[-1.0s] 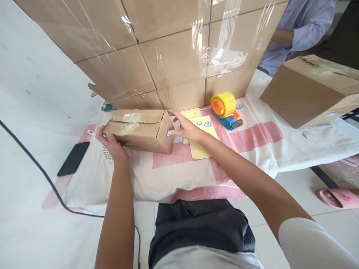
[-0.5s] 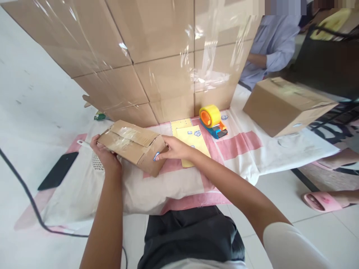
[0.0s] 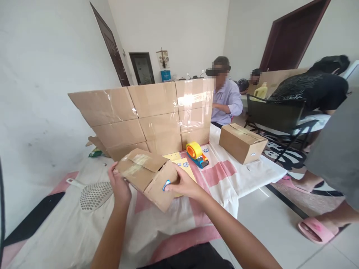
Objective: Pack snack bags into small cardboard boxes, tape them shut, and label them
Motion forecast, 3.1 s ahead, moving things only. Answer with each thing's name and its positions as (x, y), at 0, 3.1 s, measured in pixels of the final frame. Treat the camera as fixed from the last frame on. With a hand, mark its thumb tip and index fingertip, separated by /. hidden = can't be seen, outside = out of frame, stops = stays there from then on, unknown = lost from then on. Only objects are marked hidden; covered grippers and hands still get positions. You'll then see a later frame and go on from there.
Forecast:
left hand: (118, 168)/(120, 163) (160, 201)/(162, 203)
right hand: (164, 191)/(163, 163) (180, 210)/(180, 212)

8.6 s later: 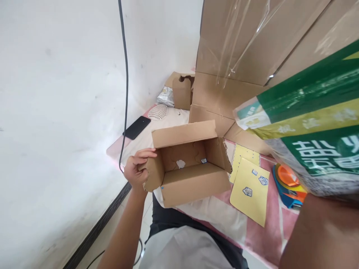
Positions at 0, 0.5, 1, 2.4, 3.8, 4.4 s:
small cardboard box with flaps: (188, 163) (189, 157) (190, 166) hidden (192, 162) (199, 151)
green and yellow snack bag: hidden (298, 162) (258, 133) (199, 151) hidden hidden
left hand: (151, 164)/(145, 164) (147, 141)/(151, 137) (153, 144)/(156, 142) unknown

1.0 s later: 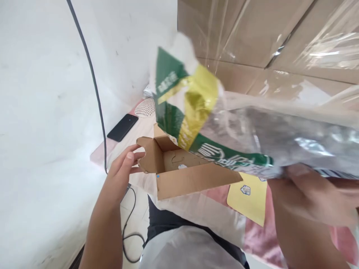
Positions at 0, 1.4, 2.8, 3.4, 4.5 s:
small cardboard box with flaps: (182, 168) hidden (185, 166) (193, 153) (196, 141)
green and yellow snack bag: (258, 131) (189, 153) hidden hidden hidden
tape dispenser with yellow roll: (295, 180) (295, 180) (295, 180) (295, 180) (270, 173)
right hand: (274, 154)/(332, 116) (254, 140)/(236, 130) (227, 182)/(216, 170) outside/(341, 181) (335, 180)/(308, 190)

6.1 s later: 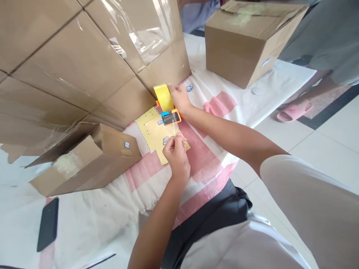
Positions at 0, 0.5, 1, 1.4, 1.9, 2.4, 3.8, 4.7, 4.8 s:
tape dispenser with yellow roll: (167, 105) (164, 103) (161, 101) (165, 109) hidden hidden (164, 96) stops
strip of clear tape: (174, 129) (180, 137) (168, 133) (175, 128) (187, 126) (179, 135) (23, 163) (54, 156) (41, 153)
left hand: (181, 134)/(183, 145) (187, 144)/(193, 153) (165, 141)/(168, 138) (183, 127)/(192, 134) (187, 118)/(192, 128) (179, 126)/(190, 132) (85, 166)/(34, 151) (100, 164)/(58, 151) (101, 164)/(57, 151)

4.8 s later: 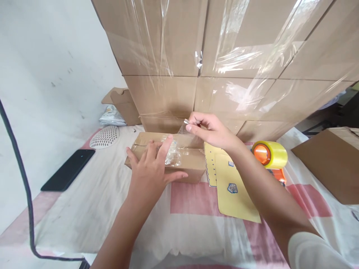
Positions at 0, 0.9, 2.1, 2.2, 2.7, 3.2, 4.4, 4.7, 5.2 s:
small cardboard box with flaps: (167, 156) (166, 156) (157, 149) stops
strip of clear tape: (179, 139) (175, 146) (170, 147) stops
yellow sticker sheet: (236, 187) (236, 187) (236, 187) (235, 190) (226, 176) (228, 178) (222, 181) (220, 184) (218, 185)
small blue-edged sticker: hidden hidden (244, 170) (244, 170) (244, 170) (244, 170) (244, 170) (244, 170) (228, 185)
left hand: (186, 172)/(170, 137) (180, 170)/(179, 154) (228, 189)/(219, 164) (225, 190)/(216, 165) (217, 180)/(217, 164) (223, 187)/(220, 168) (242, 198)/(233, 173) (235, 191)/(231, 178) (231, 189)/(230, 183)
right hand: (182, 131)/(197, 134) (179, 146)/(191, 132) (242, 158)/(242, 153) (247, 156)/(244, 153) (247, 159)/(246, 155) (238, 161)/(235, 166) (235, 179)/(246, 193) (233, 184)/(241, 191) (232, 186)/(238, 194)

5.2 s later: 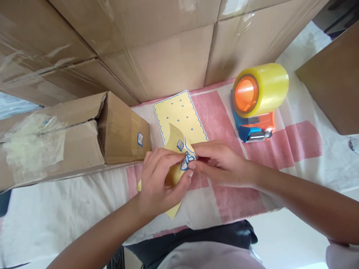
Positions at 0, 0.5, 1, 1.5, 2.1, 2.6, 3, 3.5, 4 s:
yellow sticker sheet: (173, 164) (176, 164) (177, 163) (179, 166) (193, 176) (201, 149) stops
small blue-edged sticker: (186, 162) (186, 161) (186, 163) (185, 163) (182, 156) (186, 152) (187, 152) (185, 153) (186, 156)
left hand: (189, 166)/(185, 160) (185, 166)/(187, 165) (185, 168)/(185, 166) (180, 161)/(179, 165) (175, 158)/(176, 161) (178, 163)/(182, 157) (183, 161)/(185, 156) (182, 156)/(174, 155) (183, 158)/(176, 153)
right hand: (186, 168)/(198, 172) (188, 161)/(208, 169) (189, 162)/(207, 170) (190, 160)/(212, 165) (200, 147)/(218, 151) (196, 141)/(204, 149) (192, 152)/(198, 161) (188, 154)/(187, 146) (190, 158)/(200, 163)

